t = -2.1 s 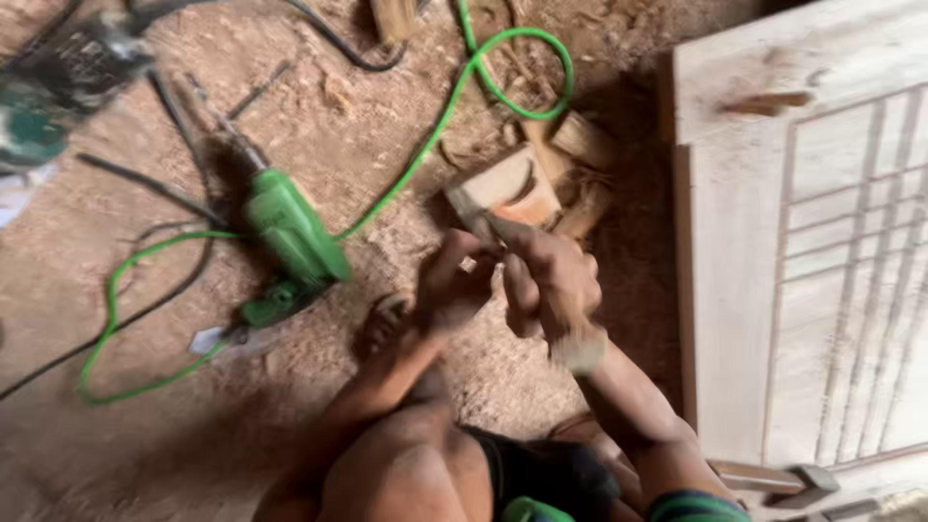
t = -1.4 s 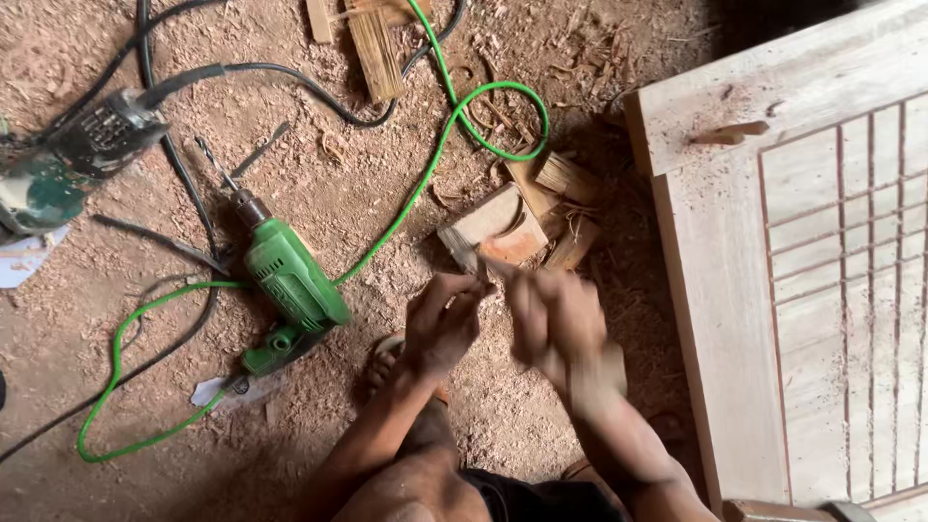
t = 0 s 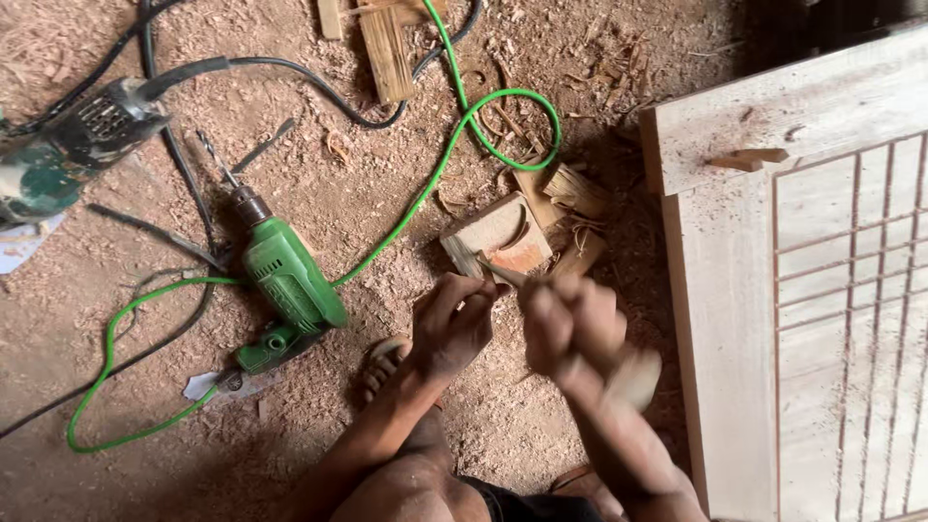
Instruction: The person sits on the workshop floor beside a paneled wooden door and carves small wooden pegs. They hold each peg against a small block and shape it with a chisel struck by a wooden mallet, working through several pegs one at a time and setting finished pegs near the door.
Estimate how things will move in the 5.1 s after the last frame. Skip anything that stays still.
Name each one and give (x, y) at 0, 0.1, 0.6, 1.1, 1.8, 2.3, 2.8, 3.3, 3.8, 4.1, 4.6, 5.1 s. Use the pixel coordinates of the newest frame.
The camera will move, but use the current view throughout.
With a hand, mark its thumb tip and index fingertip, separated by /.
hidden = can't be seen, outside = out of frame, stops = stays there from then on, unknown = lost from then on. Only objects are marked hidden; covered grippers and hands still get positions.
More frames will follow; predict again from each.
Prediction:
wooden-handled chisel: (568, 326) (570, 388) (562, 357) (560, 344) (459, 329) (489, 353) (486, 353) (481, 351) (480, 304) (595, 280) (630, 297) (656, 354)
pale tapered wooden peg: (486, 274) (480, 288) (484, 278) (479, 280) (535, 186) (676, 271) (790, 340) stops
flat brown wood offcut: (535, 196) (535, 196) (535, 196) (535, 196) (535, 196) (535, 196) (535, 196) (537, 211) (478, 178) (449, 183) (457, 238) (499, 268)
left hand: (490, 298)/(483, 306) (487, 302)/(481, 308) (487, 299)/(478, 305) (481, 294)/(475, 301) (518, 204)/(511, 188) (571, 196)/(570, 183) (536, 191)/(531, 133) (523, 194)/(503, 172) (449, 178)/(454, 149) (422, 201)/(435, 191) (455, 250)/(435, 206) (512, 292)/(491, 279)
right hand: (537, 294)/(546, 328) (522, 319)/(533, 348) (525, 292)/(526, 314) (516, 306)/(520, 287) (423, 349)/(433, 340) (452, 353)/(476, 366) (450, 351)/(485, 368) (444, 348)/(477, 362) (460, 279)/(481, 302) (606, 205)/(583, 228) (626, 253)/(614, 280) (651, 312)/(642, 336)

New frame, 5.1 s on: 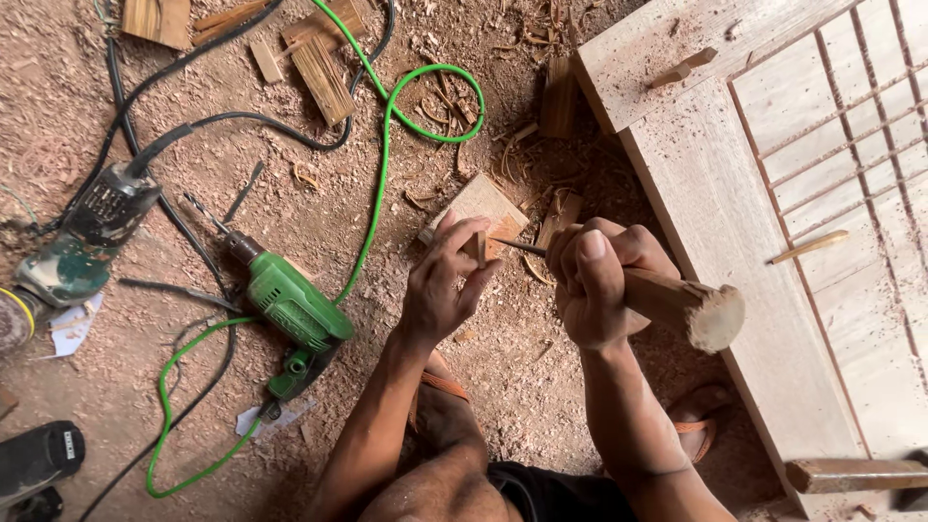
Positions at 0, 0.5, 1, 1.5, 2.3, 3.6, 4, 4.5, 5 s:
wooden-handled chisel: (616, 283) (607, 279) (647, 387) (604, 330) (548, 215) (597, 262) (564, 281) (606, 329) (575, 249)
flat brown wood offcut: (477, 248) (477, 251) (498, 278) (490, 259) (493, 240) (471, 243) stops
left hand: (496, 269)/(470, 260) (503, 267)/(470, 216) (501, 272)/(488, 234) (498, 264)/(490, 234) (494, 240)/(474, 192) (497, 254)/(480, 221) (503, 253)/(491, 225) (503, 253)/(495, 227) (497, 240)/(485, 204)
right hand: (597, 241)/(603, 271) (573, 239)/(582, 272) (562, 308)/(579, 335) (541, 269)/(552, 291) (501, 207)/(505, 203) (553, 219)/(583, 247) (520, 234)/(553, 262) (545, 287)/(576, 313) (525, 198)/(552, 226)

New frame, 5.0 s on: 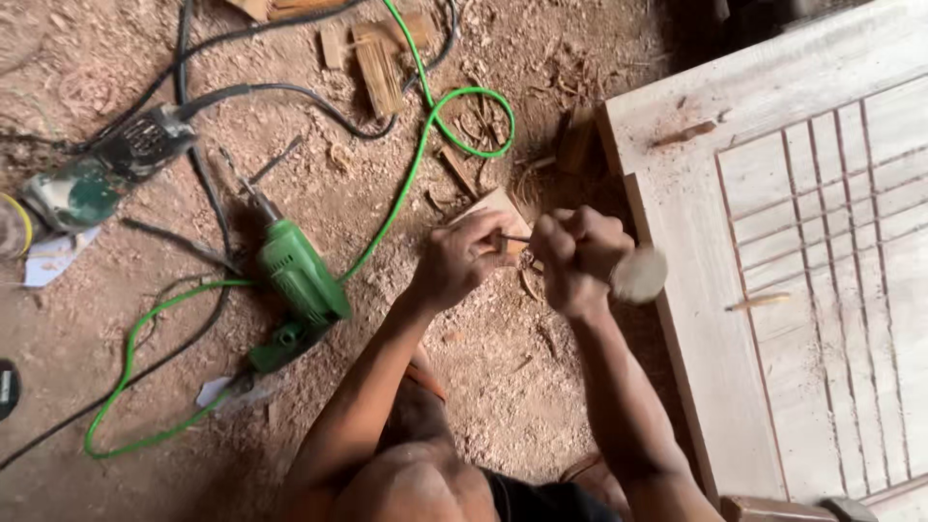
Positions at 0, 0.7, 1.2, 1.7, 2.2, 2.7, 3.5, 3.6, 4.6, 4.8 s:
wooden-handled chisel: (587, 257) (581, 255) (556, 214) (577, 217) (585, 217) (630, 235) (574, 284) (564, 314) (586, 260) (550, 293)
flat brown wood offcut: (496, 244) (506, 238) (491, 228) (441, 214) (405, 216) (402, 220) (357, 251) stops
thin split wooden peg: hidden hidden hidden (458, 194) hidden hidden (483, 259) (485, 258) (486, 260) (486, 265)
left hand: (510, 246)/(504, 212) (518, 248)/(512, 210) (499, 237)/(502, 206) (421, 189)/(431, 178) (380, 197)/(374, 175) (378, 223)/(376, 210) (484, 280)/(479, 273) (487, 284)/(484, 292) (480, 289)/(483, 280) (483, 293)/(492, 279)
right hand: (554, 205)/(570, 234) (537, 214)/(553, 240) (508, 203)/(539, 221) (538, 183)/(546, 212) (546, 186)/(535, 200) (592, 202)/(587, 207) (565, 282)/(556, 301) (558, 307)/(547, 321) (540, 245)/(539, 249) (535, 279)/(533, 283)

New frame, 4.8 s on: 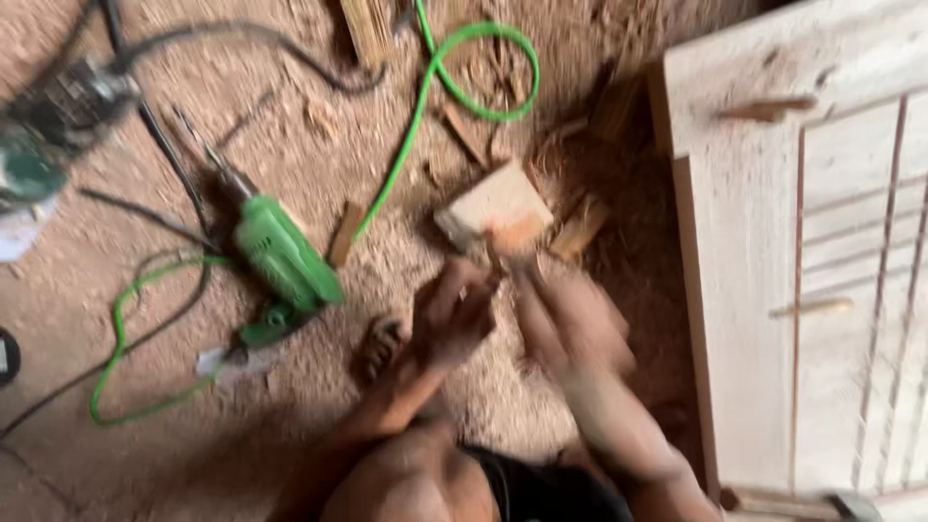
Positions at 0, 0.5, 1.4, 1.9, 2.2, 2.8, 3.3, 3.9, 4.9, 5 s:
wooden-handled chisel: (563, 331) (578, 257) (548, 303) (569, 365) (558, 353) (551, 297) (556, 361) (571, 376) (548, 275) (551, 279)
thin split wooden peg: (493, 258) (493, 257) (492, 258) (482, 255) (486, 252) (488, 251) (480, 252) (486, 255) (448, 177) (433, 80)
left hand: (489, 288)/(499, 277) (481, 275)/(501, 273) (493, 277)/(484, 288) (486, 274)/(472, 292) (487, 276)/(488, 275) (494, 270)/(489, 272) (478, 276)/(471, 288) (485, 275)/(478, 280) (461, 156)/(464, 167) (446, 94)/(456, 114)
right hand: (546, 314)/(543, 313) (543, 224)/(539, 230) (528, 271)/(526, 280) (541, 345)/(535, 355) (532, 323)/(530, 335) (525, 264)/(530, 286) (517, 330)/(516, 344) (544, 357)/(552, 378) (526, 248)/(531, 271) (526, 247)/(532, 275)

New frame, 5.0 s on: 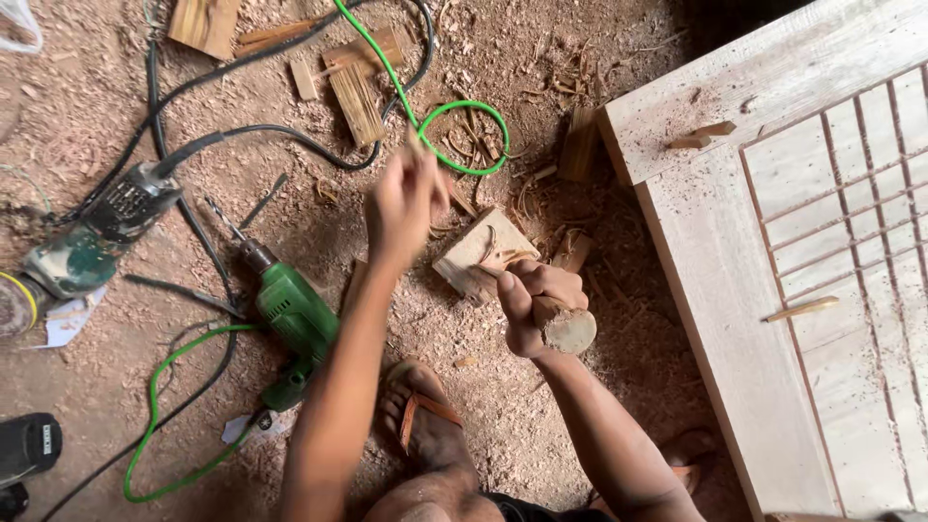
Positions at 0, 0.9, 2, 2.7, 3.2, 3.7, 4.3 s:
wooden-handled chisel: (536, 302) (521, 320) (567, 355) (573, 355) (551, 308) (571, 352) (581, 254)
brown split wooden peg: (460, 200) (460, 195) (480, 285) (475, 284) (480, 280) (479, 282) (482, 288)
left hand: (429, 159)/(441, 175) (437, 186)/(442, 180) (489, 310)/(481, 308) (494, 306)/(487, 308) (499, 304)/(484, 296) (491, 302)/(492, 299) (492, 301)/(488, 300)
right hand: (509, 275)/(519, 301) (494, 290)/(510, 322) (550, 342)/(546, 356) (532, 307)/(540, 341) (531, 290)/(525, 301) (527, 335)/(527, 354) (548, 232)/(550, 264)

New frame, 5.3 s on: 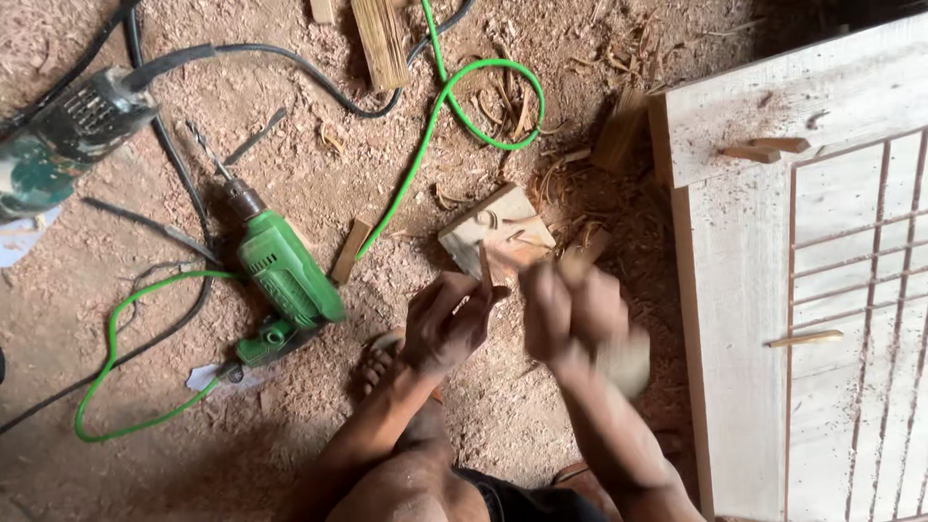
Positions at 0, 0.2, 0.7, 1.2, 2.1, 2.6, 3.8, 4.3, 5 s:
wooden-handled chisel: (573, 316) (576, 367) (593, 365) (562, 310) (542, 321) (591, 253) (519, 323) (507, 319) (460, 352)
brown split wooden peg: (484, 267) (480, 268) (485, 267) (489, 268) (487, 268) (487, 262) (479, 266) (443, 218) hidden
left hand: (498, 291)/(487, 295) (488, 293)/(483, 300) (496, 295)/(494, 301) (485, 292)/(489, 300) (494, 293)/(495, 296) (494, 285)/(492, 283) (484, 289)/(475, 292) (444, 188)/(446, 185) (611, 229)/(619, 218)
right hand: (545, 295)/(540, 303) (567, 361)/(565, 373) (564, 348)/(557, 341) (526, 299)/(522, 295) (527, 307)/(523, 321) (555, 247)/(547, 253) (490, 316)/(505, 341) (476, 297)/(490, 324) (408, 355)/(441, 369)

